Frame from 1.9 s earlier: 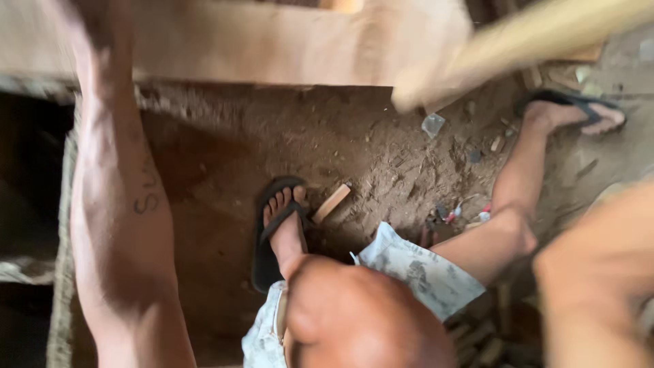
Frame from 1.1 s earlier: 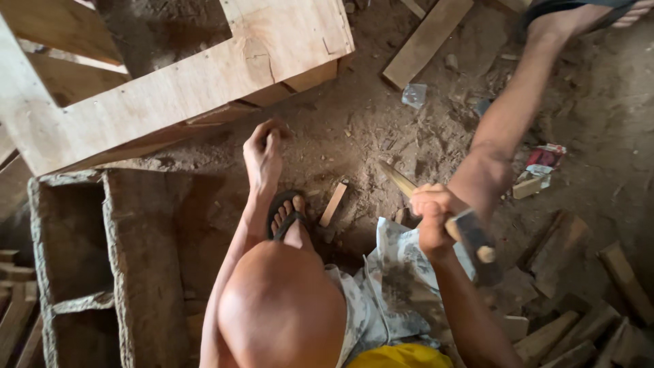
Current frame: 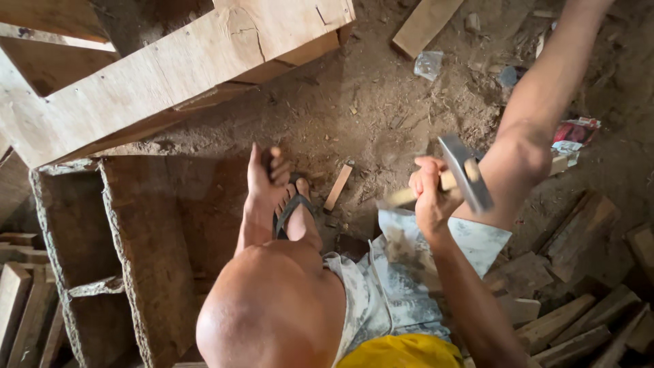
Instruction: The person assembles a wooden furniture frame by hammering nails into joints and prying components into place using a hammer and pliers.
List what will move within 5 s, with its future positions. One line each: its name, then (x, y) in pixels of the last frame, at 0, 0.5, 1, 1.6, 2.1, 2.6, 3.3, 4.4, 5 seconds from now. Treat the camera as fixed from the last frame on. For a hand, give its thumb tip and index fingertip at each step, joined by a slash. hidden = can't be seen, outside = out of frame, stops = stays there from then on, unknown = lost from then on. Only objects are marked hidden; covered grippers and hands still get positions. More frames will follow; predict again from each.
hammer with wooden handle: (437, 184) (404, 162) (342, 188) (341, 153) (362, 166) (357, 164) (364, 164) (496, 108) (423, 222)
left hand: (256, 142)/(275, 152) (267, 160)/(276, 176) (314, 110)/(339, 134) (329, 106)/(333, 123) (259, 74)/(238, 68) (236, 68)/(252, 79) (240, 67)/(250, 66) (264, 159)/(272, 160) (276, 160)/(284, 156)
right hand: (428, 166)/(420, 167) (398, 180)/(402, 147) (351, 229)/(335, 212) (350, 194)/(355, 172) (368, 196)/(362, 182) (368, 206)/(362, 191) (370, 204)/(365, 190) (434, 172)/(436, 157) (407, 194)/(415, 167)

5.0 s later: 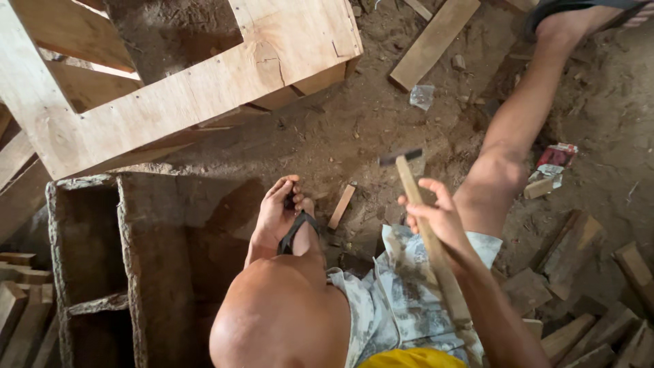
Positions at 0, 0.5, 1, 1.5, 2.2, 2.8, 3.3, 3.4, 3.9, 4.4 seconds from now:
hammer with wooden handle: (429, 235) (421, 195) (416, 205) (401, 168) (367, 131) (348, 109) (392, 133) (389, 135) (379, 158) (372, 148)
bunch of dark nails: (289, 200) (285, 191) (275, 174) (233, 108) (263, 87) (265, 82) hidden hidden hidden hidden
left hand: (287, 179)/(294, 176) (281, 166)/(285, 177) (268, 157)/(274, 160) (251, 99)/(250, 91) (272, 77)/(274, 69) (271, 73)/(272, 67) (252, 128)/(253, 116) (270, 128)/(256, 116) (259, 106)/(271, 116) (261, 106)/(274, 115)
right hand: (412, 208)/(418, 183) (418, 218)/(419, 192) (411, 218)/(410, 226) (406, 214)/(404, 213) (391, 177)/(392, 163) (370, 147)/(384, 141) (410, 182)/(418, 190) (408, 185)/(417, 196) (401, 203)/(407, 213) (392, 191)/(400, 200)

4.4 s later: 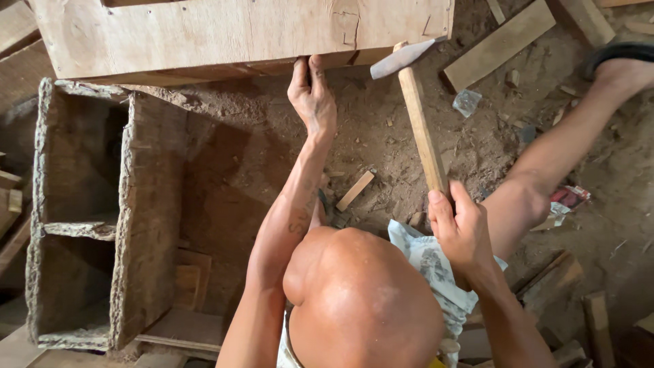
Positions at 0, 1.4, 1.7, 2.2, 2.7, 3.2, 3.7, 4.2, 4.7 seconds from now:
hammer with wooden handle: (424, 143) (509, 46) (406, 88) (424, 95) (391, 103) (510, 46) (357, 154) (379, 116) (342, 132)
left hand: (314, 57)/(322, 72) (318, 49)/(322, 64) (320, 55)/(324, 69) (323, 51)/(320, 69) (318, 46)/(318, 59) (303, 70)/(303, 63) outside outside outside
right hand: (432, 193)/(434, 203) (462, 150)/(477, 144) (418, 144)/(436, 149) (437, 142)/(455, 142) (406, 124)/(423, 129) (468, 154)/(484, 138) (398, 177)/(392, 149) (406, 157)/(405, 125) (375, 177)/(370, 148)

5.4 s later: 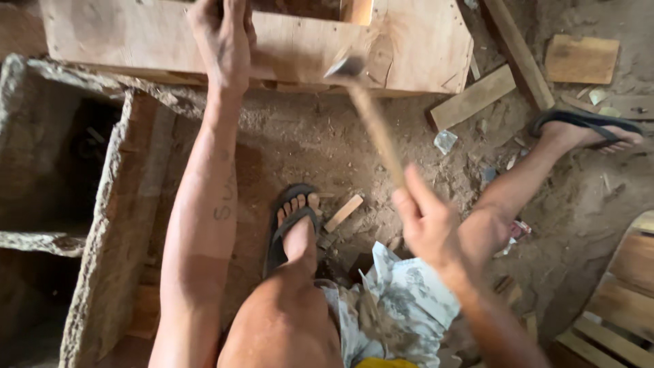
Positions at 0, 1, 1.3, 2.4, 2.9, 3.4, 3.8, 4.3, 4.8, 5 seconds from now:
hammer with wooden handle: (381, 138) (343, 153) (303, 142) (414, 114) (422, 107) (428, 116) (454, 110) (459, 130) (463, 147) (465, 153)
left hand: outside/(244, 16) outside outside (328, 38)/(328, 25) (325, 49)/(324, 52) (330, 47)/(328, 51) (307, 24)/(310, 30) (297, 19)/(297, 26) (298, 15)/(297, 18) (295, 19)/(297, 25)
right hand: (394, 192)/(402, 161) (326, 209)/(349, 171) (297, 197)/(316, 150) (432, 165)/(443, 125) (453, 155)/(457, 114) (447, 164)/(458, 129) (461, 165)/(471, 138) (468, 175)/(485, 181) (462, 180)/(472, 187) (460, 194)/(469, 199)

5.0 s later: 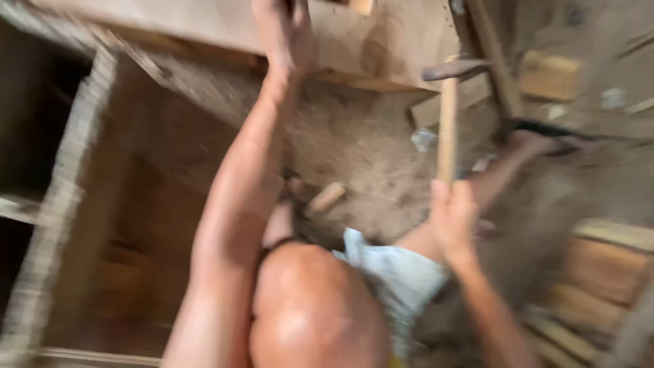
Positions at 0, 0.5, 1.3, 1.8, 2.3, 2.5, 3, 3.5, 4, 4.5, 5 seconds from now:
hammer with wooden handle: (448, 138) (412, 136) (410, 195) (407, 162) (400, 119) (467, 115) (589, 202) (605, 202) (440, 83) (440, 72) (426, 96)
bunch of dark nails: hidden hidden (302, 19) (326, 48) (327, 46) hidden hidden hidden hidden hidden hidden
left hand: outside outside (319, 22)/(329, 6) (345, 45)/(355, 41) (342, 38)/(352, 35) (318, 2)/(331, 3) outside outside outside outside outside
right hand: (439, 178)/(446, 184) (398, 180)/(406, 184) (400, 226)/(395, 240) (410, 209)/(412, 220) (414, 175)/(423, 179) (456, 194)/(463, 185) (443, 173)/(449, 178) outside/(612, 172) (451, 102)/(432, 106) (455, 101)/(434, 101) (444, 122)/(425, 122)

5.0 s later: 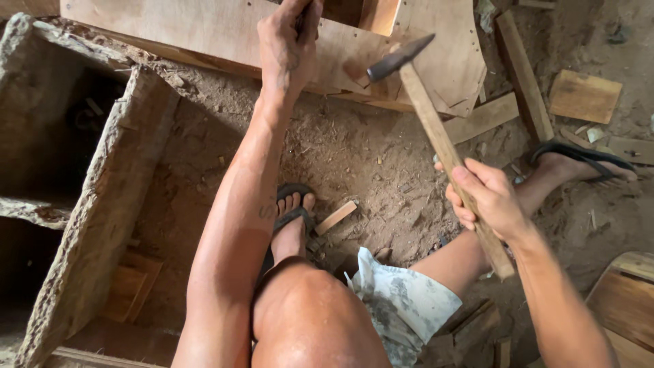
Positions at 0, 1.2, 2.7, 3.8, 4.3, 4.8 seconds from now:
hammer with wooden handle: (441, 143) (635, 252) (491, 142) (412, 231) (386, 246) (389, 242)
left hand: (316, 0)/(316, 1) outside/(306, 2) outside/(306, 12) outside/(283, 27) (246, 187)/(248, 197) (273, 246)/(269, 256)
right hand: (459, 171)/(440, 168) (588, 244)/(556, 241) (443, 218)/(443, 221) (403, 269)/(393, 275) (379, 265)/(376, 274) (382, 269)/(392, 244)

